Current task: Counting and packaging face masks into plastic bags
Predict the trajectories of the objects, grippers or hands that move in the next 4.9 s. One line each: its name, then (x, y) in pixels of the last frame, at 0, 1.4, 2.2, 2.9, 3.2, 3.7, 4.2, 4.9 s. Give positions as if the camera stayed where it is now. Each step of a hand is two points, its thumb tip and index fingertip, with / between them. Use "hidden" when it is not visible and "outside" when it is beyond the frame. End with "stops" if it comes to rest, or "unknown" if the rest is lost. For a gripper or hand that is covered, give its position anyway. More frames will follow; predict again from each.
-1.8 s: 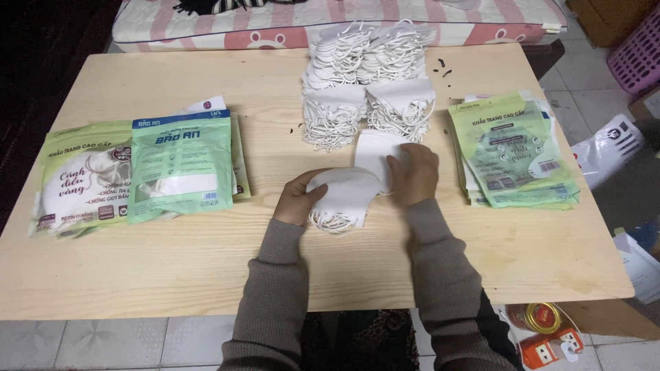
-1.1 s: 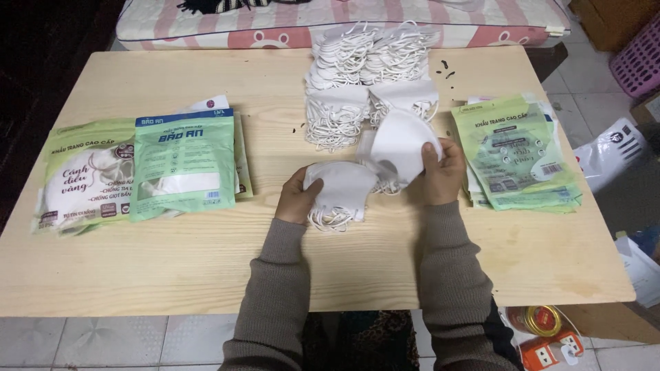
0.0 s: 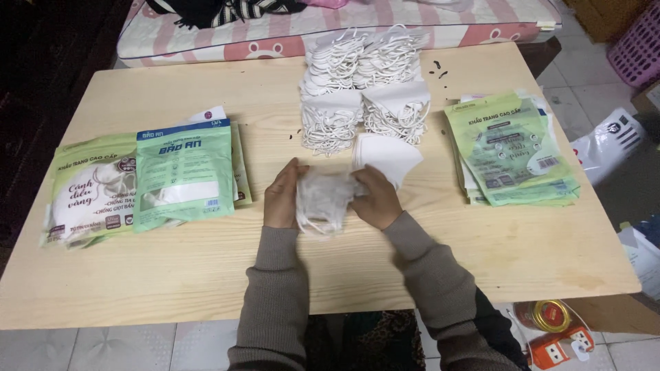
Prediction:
stack of white face masks: (325, 203) (332, 187) (331, 180) (317, 211) (316, 210) (319, 212) stops
left hand: (294, 168)/(299, 161) (316, 182)/(316, 171) (292, 169)/(289, 153) (286, 163)/(310, 174) (296, 162)/(313, 171) (301, 161)/(320, 169) (304, 161)/(326, 168) (301, 170)/(326, 176)
right hand: (353, 200)/(350, 176) (361, 171)/(355, 151) (338, 188)/(349, 171) (330, 207)/(327, 194) (332, 203)/(334, 172) (323, 220)/(326, 202) (330, 205)/(333, 178) (329, 209)/(325, 198)

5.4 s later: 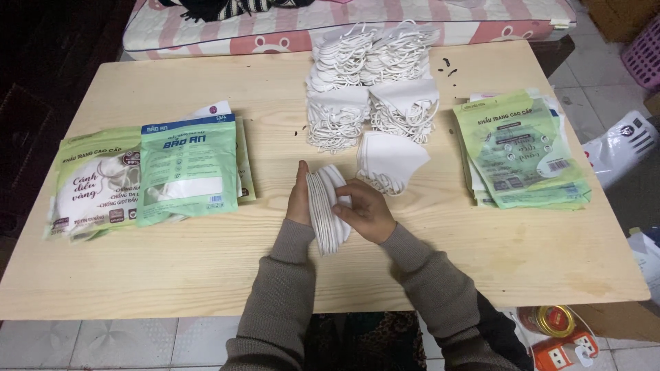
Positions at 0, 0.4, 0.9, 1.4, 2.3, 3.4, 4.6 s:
left hand: (303, 170)/(326, 176) (311, 160)/(333, 170) (312, 153)/(338, 168) (304, 165)/(319, 171) stops
right hand: (334, 207)/(333, 193) (343, 197)/(333, 190) (333, 206)/(331, 192) (341, 200)/(337, 184) (337, 201)/(329, 190) (335, 208)/(332, 187) (335, 204)/(332, 176)

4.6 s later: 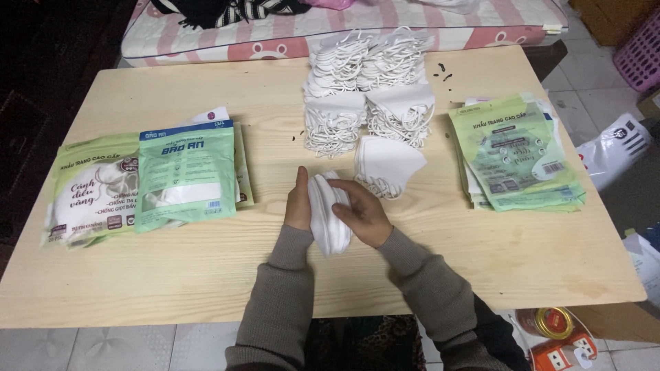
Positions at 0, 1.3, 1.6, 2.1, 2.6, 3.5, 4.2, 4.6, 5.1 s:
stack of white face masks: (329, 213) (335, 172) (335, 185) (335, 186) (310, 169) (295, 176) (221, 282) (199, 296) (234, 280)
light green plastic mask bag: (504, 143) (504, 143) (504, 143) (504, 143) (504, 143) (467, 149) (347, 230) (352, 272) (314, 242)
left hand: (305, 166)/(319, 177) (333, 192)/(328, 177) (336, 207)/(327, 178) (334, 205)/(326, 175) (319, 181)/(306, 164) (308, 193)/(305, 176) (229, 308)/(237, 278) (203, 320)/(211, 290) (238, 301)/(238, 271)
right hand: (333, 207)/(330, 180) (354, 190)/(365, 154) (337, 210)/(352, 152) (344, 209)/(355, 158) (420, 193)/(422, 172) (475, 202)/(468, 188) (369, 221)/(366, 216) (383, 217)/(377, 228) (351, 181)/(346, 155)

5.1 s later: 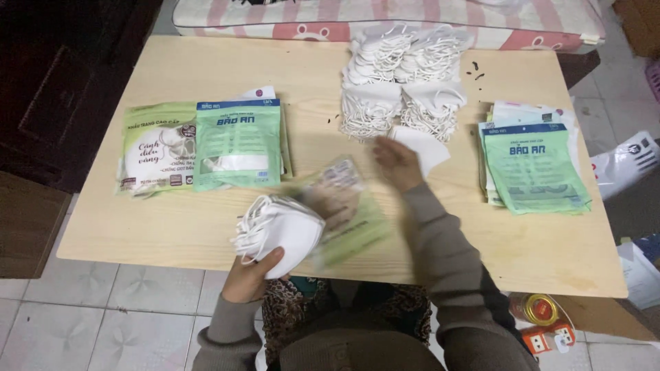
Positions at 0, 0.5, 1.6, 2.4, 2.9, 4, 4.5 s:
stack of white face masks: (278, 236) (377, 254) (397, 235) (375, 234) (374, 246) (331, 233) (344, 232)
light green plastic mask bag: (338, 213) (322, 210) (329, 219) (327, 221) (323, 229) (333, 226) (354, 236)
left hand: (283, 253)/(280, 229) (376, 268)/(370, 249) (373, 242)/(369, 225) (355, 233)/(356, 209) (359, 244)/(363, 220) (373, 255)/(381, 230) (366, 239)/(370, 231)
right hand: (379, 162)/(379, 139) (392, 266)/(384, 229) (399, 247)/(402, 223) (377, 244)/(377, 222) (372, 235)/(369, 214) (362, 249)/(360, 245) (356, 247)/(350, 241)

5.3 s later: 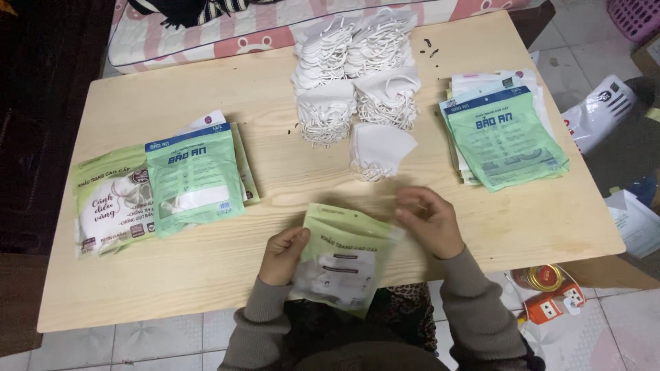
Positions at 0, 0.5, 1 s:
stack of white face masks: (338, 270) (353, 279) (356, 257)
light green plastic mask bag: (343, 260) (354, 268) (361, 242)
left hand: (305, 229)/(314, 226) (333, 244)/(328, 228) (296, 249)/(293, 224)
right hand: (394, 213)/(397, 188) (368, 234)/(369, 220) (390, 215)/(390, 207)

